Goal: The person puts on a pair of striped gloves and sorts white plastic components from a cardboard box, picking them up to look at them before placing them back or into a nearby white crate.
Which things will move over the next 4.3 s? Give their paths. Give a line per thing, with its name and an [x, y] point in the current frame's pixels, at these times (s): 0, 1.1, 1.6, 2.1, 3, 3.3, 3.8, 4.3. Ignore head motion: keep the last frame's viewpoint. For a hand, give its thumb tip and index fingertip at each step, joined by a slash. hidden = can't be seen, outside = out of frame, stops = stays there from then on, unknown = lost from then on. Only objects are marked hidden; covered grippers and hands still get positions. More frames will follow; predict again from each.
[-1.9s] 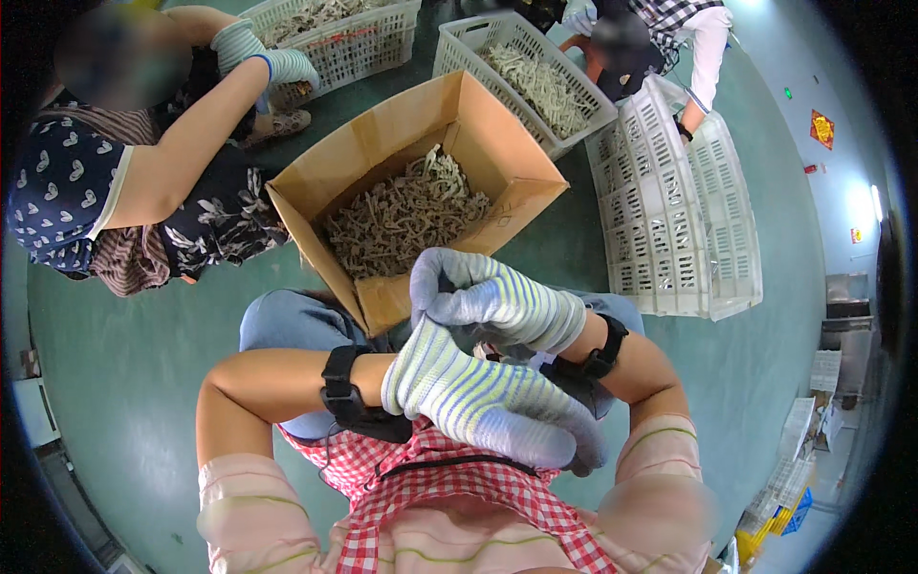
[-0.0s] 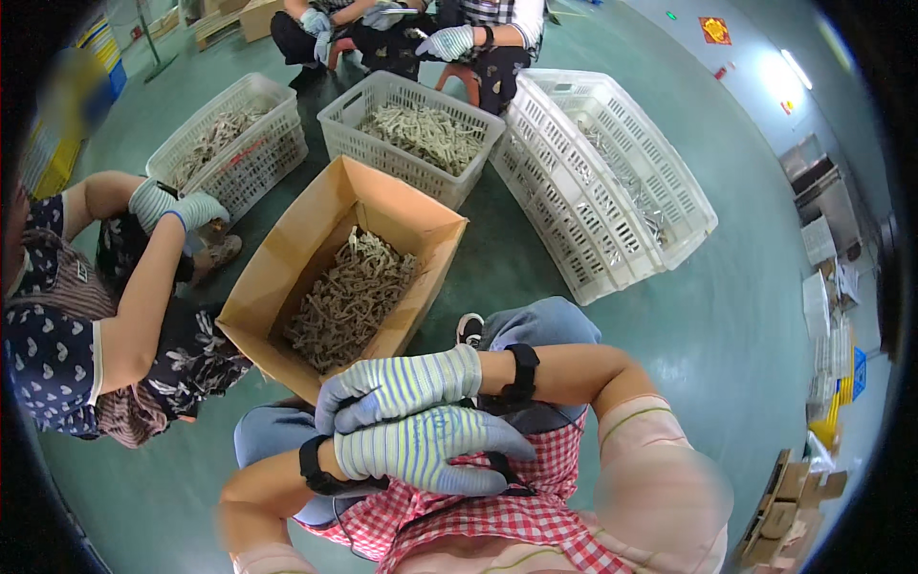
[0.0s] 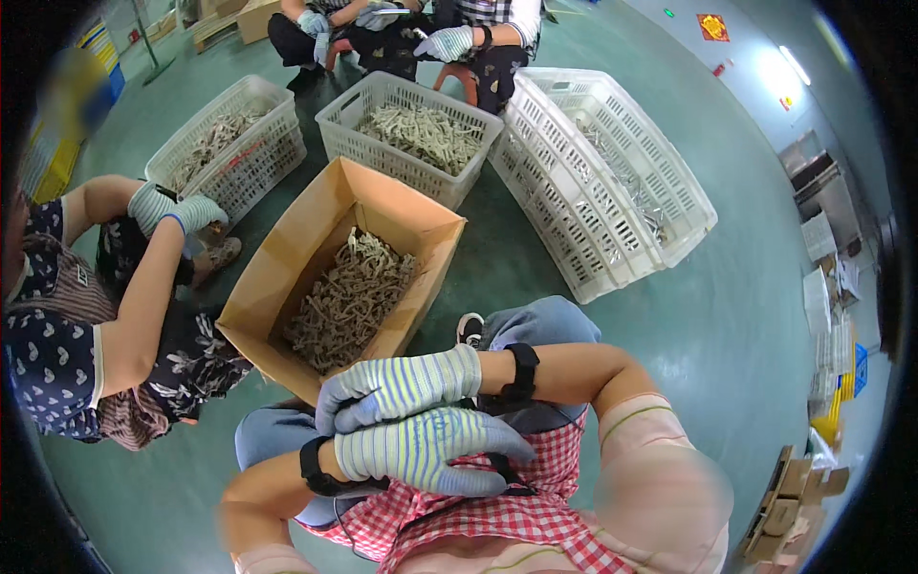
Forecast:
left hand: [502, 486]/[527, 456] [397, 296]/[409, 279] [380, 339]/[377, 329] [387, 345]/[381, 333] stops
right hand: [346, 428]/[332, 427] [374, 368]/[366, 363] [390, 386]/[389, 374] stops

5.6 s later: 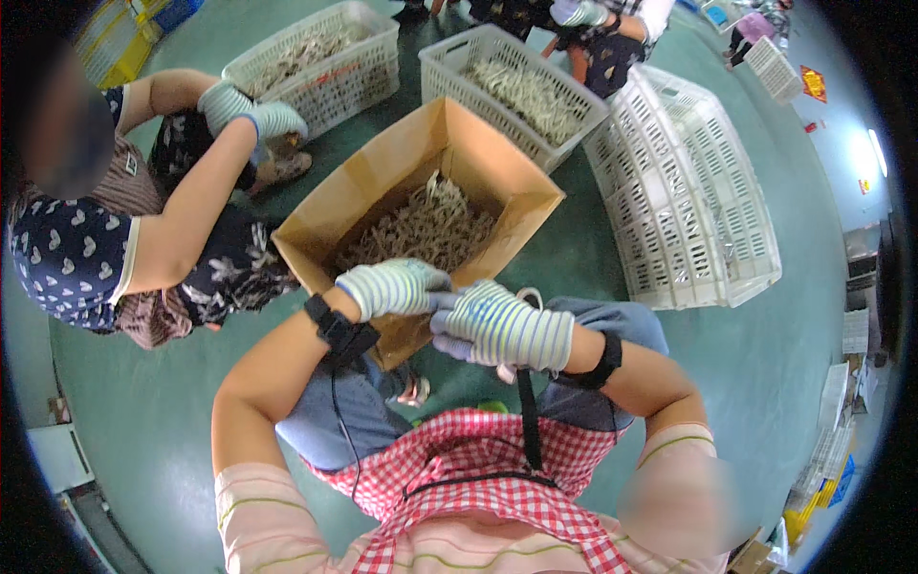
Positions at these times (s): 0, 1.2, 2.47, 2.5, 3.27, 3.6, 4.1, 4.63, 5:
bunch of curved white plastic components: hidden hidden [459, 199] [459, 199] [470, 198] [470, 205] [470, 221] [459, 211] [450, 206]
left hand: [447, 302]/[446, 288] [393, 253]/[393, 251] [415, 191]/[427, 180] [415, 192]/[428, 180] [414, 204]/[424, 202] [413, 201]/[429, 200] [446, 220]/[460, 231] [445, 222]/[454, 229] [438, 217]/[453, 217]
right hand: [441, 340]/[446, 327] [435, 362]/[442, 346] [481, 212]/[471, 178] [480, 213]/[470, 179] [501, 197]/[500, 171] [500, 193]/[488, 178] [476, 230]/[471, 192] [478, 219]/[469, 193] [480, 212]/[478, 198]

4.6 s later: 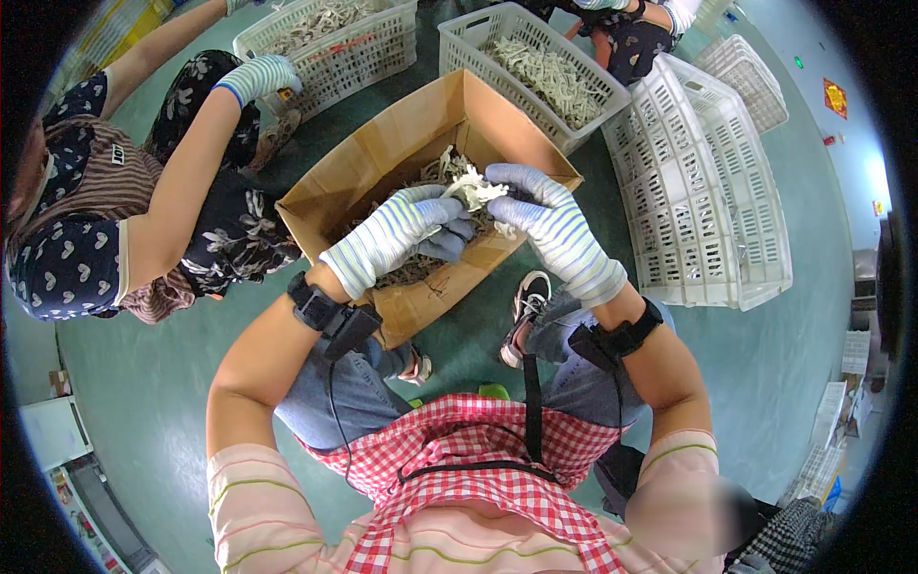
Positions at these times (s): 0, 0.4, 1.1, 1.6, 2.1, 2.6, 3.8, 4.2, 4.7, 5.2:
bunch of curved white plastic components: [475, 191] [466, 185] [453, 173] [459, 172] [464, 176] [454, 167] [435, 179] [454, 184] [462, 215] [444, 214]
left hand: [460, 201]/[468, 209] [453, 196]/[469, 197] [446, 179]/[464, 187] [445, 180]/[465, 179] [441, 178]/[474, 194] [434, 173]/[461, 172] [441, 171]/[466, 173] [454, 187]/[478, 180] [466, 232]/[478, 207] [457, 224]/[467, 206]
right hand: [495, 202]/[487, 173] [497, 194]/[496, 179] [521, 172]/[509, 172] [520, 175]/[506, 175] [507, 186]/[488, 186] [506, 187]/[499, 184] [502, 201]/[491, 222] [487, 212]/[479, 241] [472, 237]/[466, 244] [466, 241]/[467, 248]

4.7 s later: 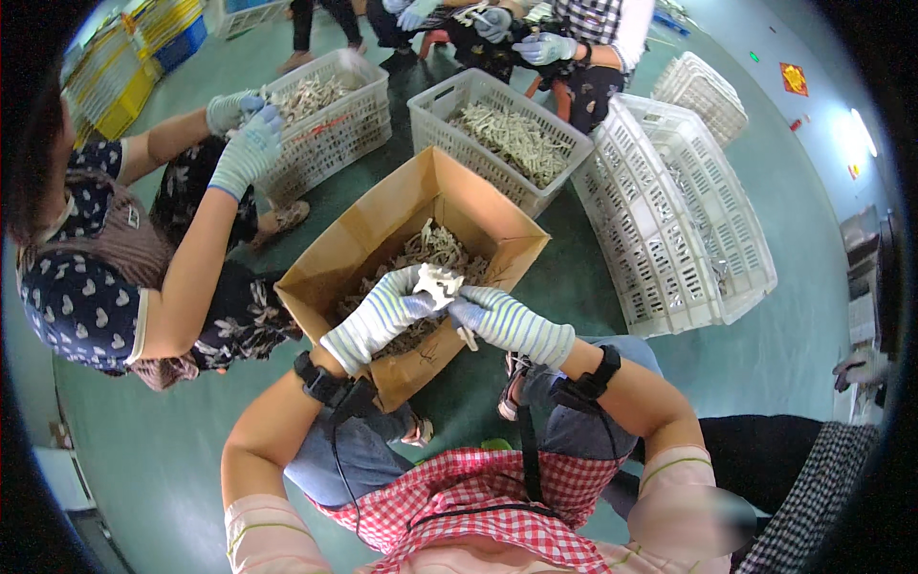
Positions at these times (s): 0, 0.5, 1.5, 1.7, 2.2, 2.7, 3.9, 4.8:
bunch of curved white plastic components: [439, 286] [423, 287] [431, 267] [435, 271] [436, 279] [447, 290] [455, 279] [458, 314]
left hand: [443, 300]/[452, 277] [434, 295]/[442, 277] [434, 278]/[448, 265] [431, 278]/[450, 262] [441, 281]/[457, 270] [445, 288]/[469, 271] [462, 306]/[463, 282] [464, 320]/[477, 330]
right hand: [451, 304]/[447, 311] [445, 308]/[448, 314] [456, 290]/[446, 306] [463, 287]/[451, 299] [459, 275]/[444, 284] [454, 293]/[444, 301] [460, 292]/[450, 262] [474, 308]/[455, 284]

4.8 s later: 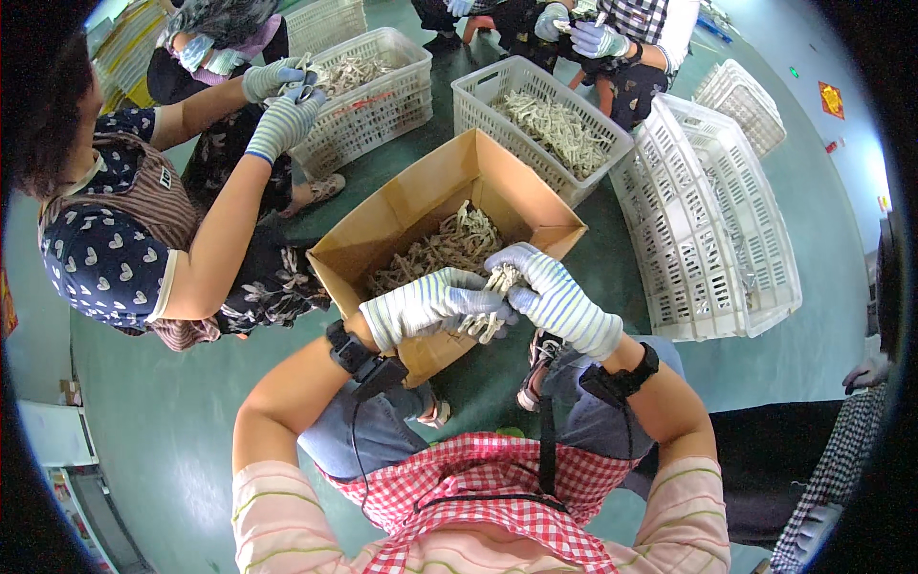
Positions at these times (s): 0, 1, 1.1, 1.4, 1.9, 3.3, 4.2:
bunch of curved white plastic components: [495, 294] [510, 272] [508, 270] [504, 269] [505, 271] [476, 270] [481, 293]
left hand: [501, 300]/[512, 311] [500, 296]/[515, 297] [499, 296]/[515, 295] [494, 287]/[512, 296] [495, 288]/[515, 290] [488, 267]/[506, 259] [495, 289]/[521, 305]
right hand: [511, 290]/[494, 263] [514, 278]/[494, 243] [515, 277]/[495, 242] [511, 273]/[495, 237] [512, 271]/[495, 238] [497, 280]/[491, 239] [500, 279]/[485, 243]

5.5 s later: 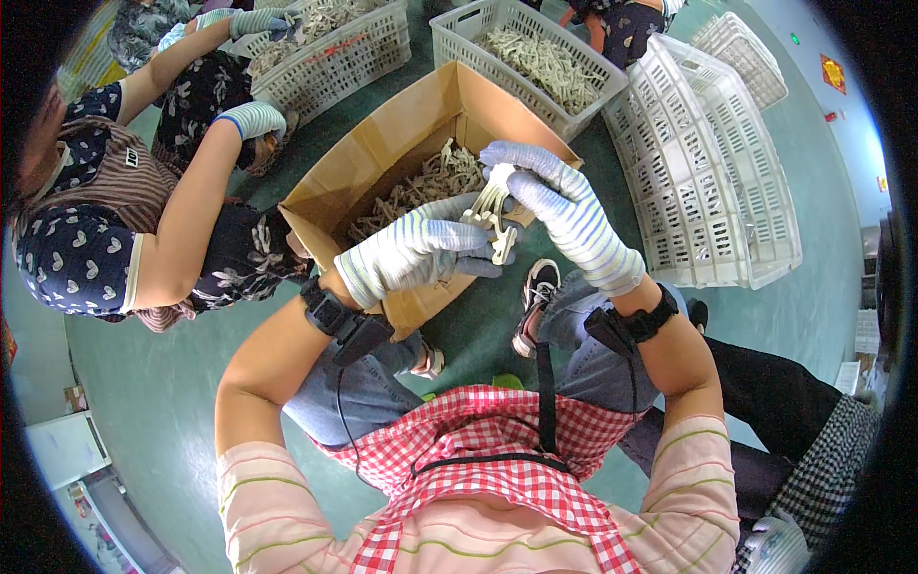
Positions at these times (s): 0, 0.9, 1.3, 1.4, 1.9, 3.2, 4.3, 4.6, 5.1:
bunch of curved white plastic components: [492, 202] [491, 200] [496, 190] [493, 191] [484, 195] [482, 191] [483, 173] [483, 181] [479, 196]
left hand: [485, 225]/[510, 200] [489, 227]/[511, 206] [475, 200]/[508, 199] [464, 190]/[506, 197] [449, 169]/[501, 189] [458, 174]/[493, 179] [449, 181]/[468, 153] [464, 191]/[481, 156] [456, 187]/[481, 161]

